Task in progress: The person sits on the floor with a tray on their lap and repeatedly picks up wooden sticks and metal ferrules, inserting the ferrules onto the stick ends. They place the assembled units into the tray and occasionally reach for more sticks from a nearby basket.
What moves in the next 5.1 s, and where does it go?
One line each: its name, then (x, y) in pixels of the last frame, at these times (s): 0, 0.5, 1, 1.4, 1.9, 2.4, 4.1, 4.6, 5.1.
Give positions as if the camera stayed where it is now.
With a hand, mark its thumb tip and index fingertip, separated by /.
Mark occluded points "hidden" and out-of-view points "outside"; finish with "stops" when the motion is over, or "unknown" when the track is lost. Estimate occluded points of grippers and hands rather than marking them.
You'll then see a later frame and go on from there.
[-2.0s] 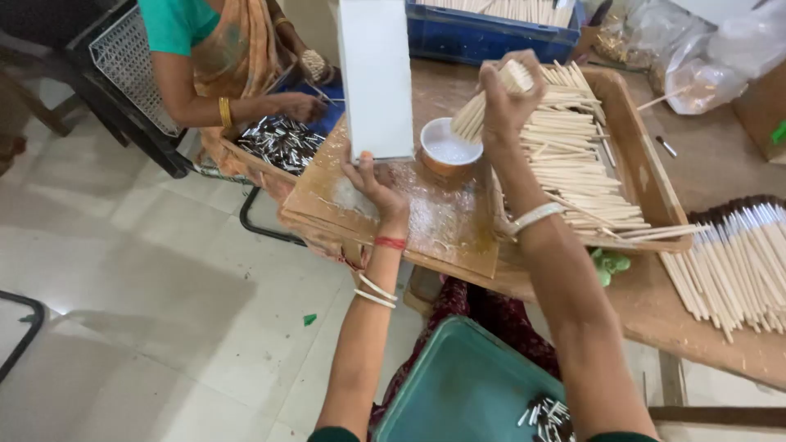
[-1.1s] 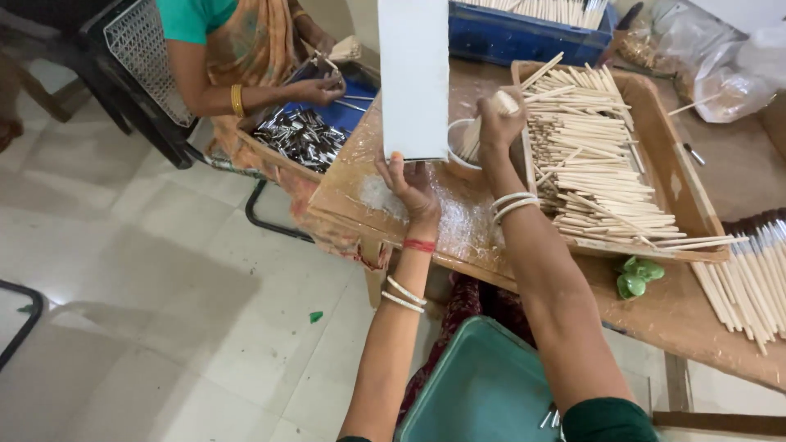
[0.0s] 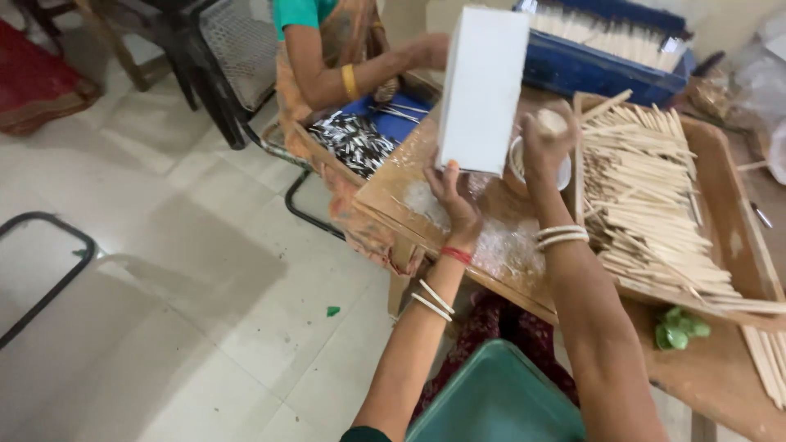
white cardboard box: (483, 91) (484, 105) (503, 124) (526, 165) (537, 175) stops
bundle of wooden sticks: (547, 135) (554, 145) (653, 110) (634, 164) (534, 282) (556, 325) outside outside outside
teal plastic tray: (500, 403) (500, 403) (500, 403) (500, 403) (500, 403) outside outside stops
left hand: (451, 167)/(437, 151) (462, 177)/(434, 156) (492, 178)/(451, 152) (535, 215)/(507, 172) (414, 325)/(401, 309) (437, 413)/(450, 389) outside outside outside
right hand: (530, 120)/(547, 117) (541, 117)/(562, 115) (690, 74)/(702, 85) (664, 122)/(687, 130) (518, 252)/(529, 247) (542, 302)/(553, 299) unknown

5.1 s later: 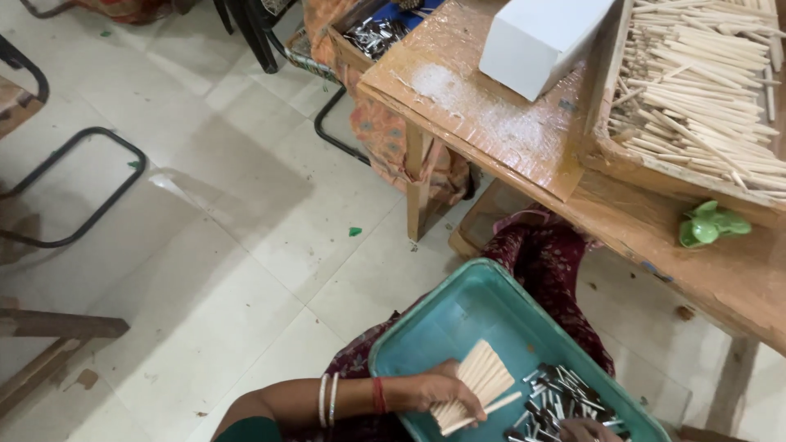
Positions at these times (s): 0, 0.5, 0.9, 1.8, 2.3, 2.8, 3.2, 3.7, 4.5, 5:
bundle of wooden sticks: (473, 387) (493, 365) (494, 370) (475, 342) (478, 366) (481, 370) (485, 372) (489, 375) (474, 343) (491, 373)
metal ferrule with bristles: hidden (600, 385) (599, 386) (536, 368) (506, 287) stops
metal ferrule with bristles: hidden hidden hidden hidden hidden hidden (556, 395) (544, 399) (530, 350) (524, 310)
left hand: (480, 410)/(474, 386) (507, 395)/(514, 376) (502, 398)/(512, 380) (481, 366)/(488, 346) (485, 389)/(488, 374) (486, 394)/(493, 378) (492, 400)/(501, 378) (493, 402)/(508, 383) (480, 369)/(484, 351) (497, 406)/(506, 388)
right hand: (562, 425)/(563, 416) (593, 382)/(588, 371) (584, 380)/(586, 371) (564, 369)/(563, 353) (572, 405)/(557, 386) (571, 410)/(561, 390) (575, 402)/(573, 386) (560, 396)/(558, 390) (531, 421)/(523, 403) (564, 395)/(559, 384)

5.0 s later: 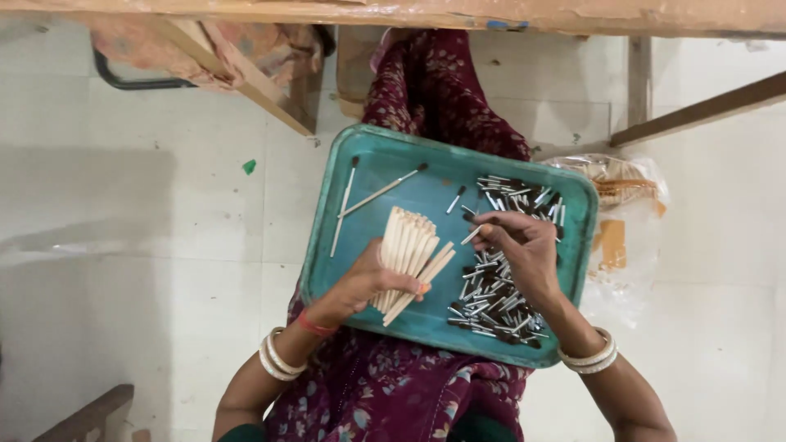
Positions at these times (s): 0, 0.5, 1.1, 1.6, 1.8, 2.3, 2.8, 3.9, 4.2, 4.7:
bundle of wooden sticks: (405, 258) (402, 261) (390, 231) (384, 247) (390, 252) (391, 252) (383, 234) (405, 266) (406, 256) (402, 249)
metal ferrule with bristles: (474, 233) (466, 244) (430, 210) (395, 187) stops
metal ferrule with bristles: hidden hidden hidden (463, 202) (455, 218) (458, 226) (465, 218) stops
metal ferrule with bristles: hidden hidden hidden hidden hidden hidden hidden (468, 240) (461, 245) (440, 231)
left hand: (423, 285)/(428, 260) (421, 289)/(425, 264) (394, 250)/(392, 230) (404, 269)/(405, 242) (407, 276)/(411, 254) (409, 280)/(413, 247) (401, 249)/(397, 227) (420, 287)/(425, 270) (424, 286)/(423, 262) (406, 262)/(401, 245)
right hand: (484, 227)/(477, 220) (477, 237)/(471, 228) (456, 205)/(444, 192) (462, 206)/(459, 197) (464, 212)/(456, 211) (460, 223)/(452, 222) (472, 214)/(470, 199) (478, 234)/(475, 227) (468, 242)/(464, 236) (528, 231)/(526, 220)

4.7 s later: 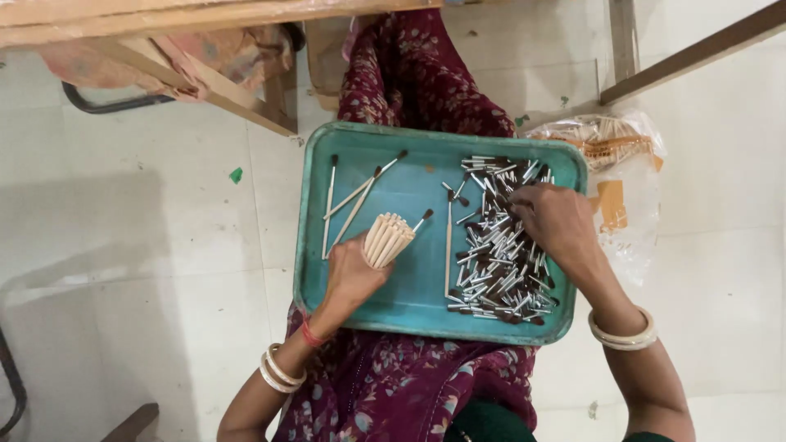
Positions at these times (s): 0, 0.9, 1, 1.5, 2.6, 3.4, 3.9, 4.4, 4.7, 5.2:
bundle of wooden sticks: (386, 242) (401, 253) (402, 250) (400, 251) (378, 242) (387, 239) (350, 222) (382, 255) stops
metal ferrule with bristles: hidden hidden hidden hidden hidden (438, 215) (409, 198) hidden hidden hidden
metal ferrule with bristles: hidden hidden hidden hidden hidden hidden hidden (466, 214) (458, 221) (454, 227)
left hand: (391, 255)/(385, 238) (417, 277)/(413, 267) (417, 277)/(411, 266) (416, 279)/(412, 259) (395, 260)/(387, 235) (400, 265)/(393, 246) (373, 237)/(365, 214) (405, 269)/(401, 242) (409, 278)/(409, 258) (406, 278)/(408, 263)
right hand: (513, 209)/(510, 198) (472, 222)/(468, 213) (470, 221)/(468, 212) (470, 214)/(473, 209) (455, 194)/(460, 192) (440, 213)/(433, 209) (449, 201)/(444, 186) (469, 216)/(466, 208) (461, 218)/(456, 212) (454, 225)/(449, 219)

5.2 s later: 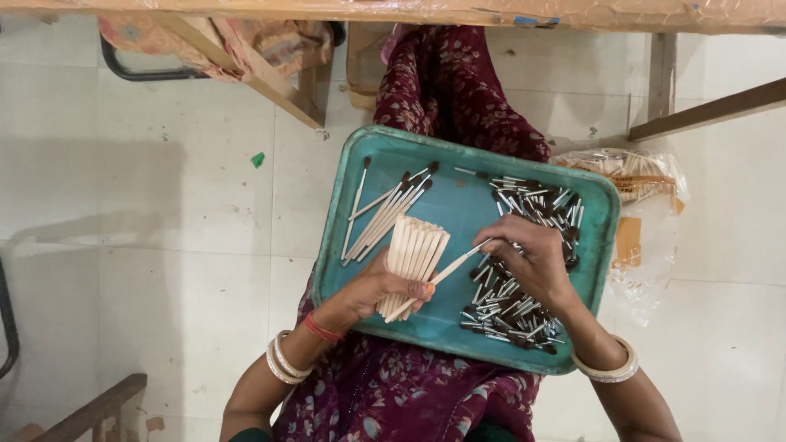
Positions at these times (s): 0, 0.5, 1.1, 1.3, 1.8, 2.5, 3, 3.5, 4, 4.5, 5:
bundle of wooden sticks: (413, 264) (401, 237) (405, 267) (406, 266) (408, 269) (415, 280) (408, 268) (411, 265) (420, 265) (400, 256) (404, 255)
metal ferrule with bristles: (481, 246) (446, 213) (427, 187) (427, 187) (427, 187) hidden hidden hidden hidden hidden hidden
metal ferrule with bristles: hidden hidden (486, 212) (481, 230) (474, 243) (417, 210) (417, 210) (417, 210) (417, 210) (417, 210) hidden
metal ferrule with bristles: hidden hidden hidden hidden hidden hidden (511, 228) (496, 244) (471, 247) (448, 210) hidden
left hand: (430, 291)/(430, 275) (402, 253)/(398, 229) (425, 290)/(422, 272) (428, 288)/(425, 270) (429, 294)/(427, 274) (426, 300)/(427, 291) (427, 290)/(422, 276) (430, 287)/(429, 265) (426, 278)/(422, 253) (421, 278)/(420, 259) (423, 280)/(421, 263)
right hand: (482, 244)/(479, 237) (471, 205)/(465, 185) (484, 215)/(480, 206) (489, 224)/(479, 223) (476, 239)/(468, 238) (529, 229)/(526, 219) (532, 230)/(525, 222) (516, 235)/(506, 227) (491, 242)/(481, 234) (504, 233)/(488, 225) (502, 234)/(486, 229)

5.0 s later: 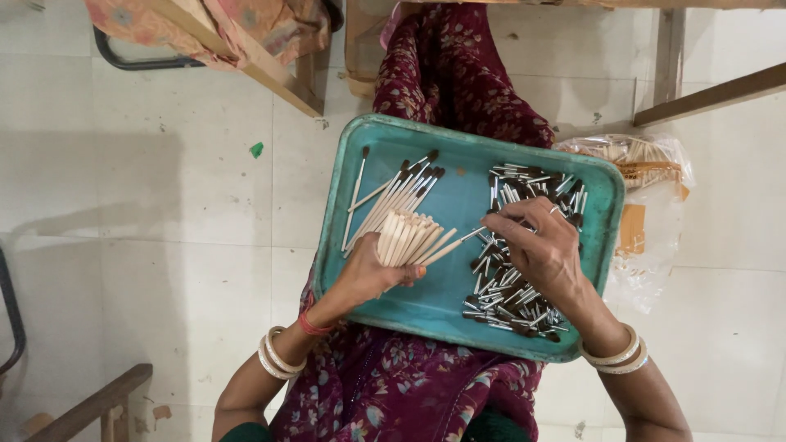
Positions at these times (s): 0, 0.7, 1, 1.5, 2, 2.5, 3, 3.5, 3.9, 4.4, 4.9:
bundle of wooden sticks: (404, 244) (415, 242) (391, 227) (413, 252) (415, 254) (406, 253) (423, 257) (388, 225) (403, 248) (406, 249) (398, 231)
metal ferrule with bristles: (474, 232) (461, 226) (459, 189) (459, 189) (459, 189) (459, 189) (459, 189) hidden hidden hidden hidden
metal ferrule with bristles: hidden hidden hidden (511, 226) (494, 245) (508, 230) (477, 239) (462, 185) stops
metal ferrule with bristles: hidden hidden hidden hidden hidden hidden hidden hidden (492, 227) (490, 235) (451, 202)
left hand: (424, 270)/(421, 253) (404, 257)/(407, 231) (405, 246)/(400, 223) (439, 271)/(435, 261) (440, 274)/(436, 257) (440, 273)/(437, 255) (432, 272)/(432, 252) (412, 246)/(408, 230) (430, 264)/(429, 258) (433, 267)/(433, 258) (416, 248)/(411, 227)
right hand: (504, 223)/(488, 217) (490, 220)/(479, 207) (510, 221)/(506, 211) (523, 226)/(510, 213) (507, 235)/(491, 236) (513, 219)/(508, 213) (485, 229)/(482, 227) (482, 211)/(486, 204) (501, 220)/(500, 212) (490, 231)/(487, 225) (460, 228)/(460, 217)

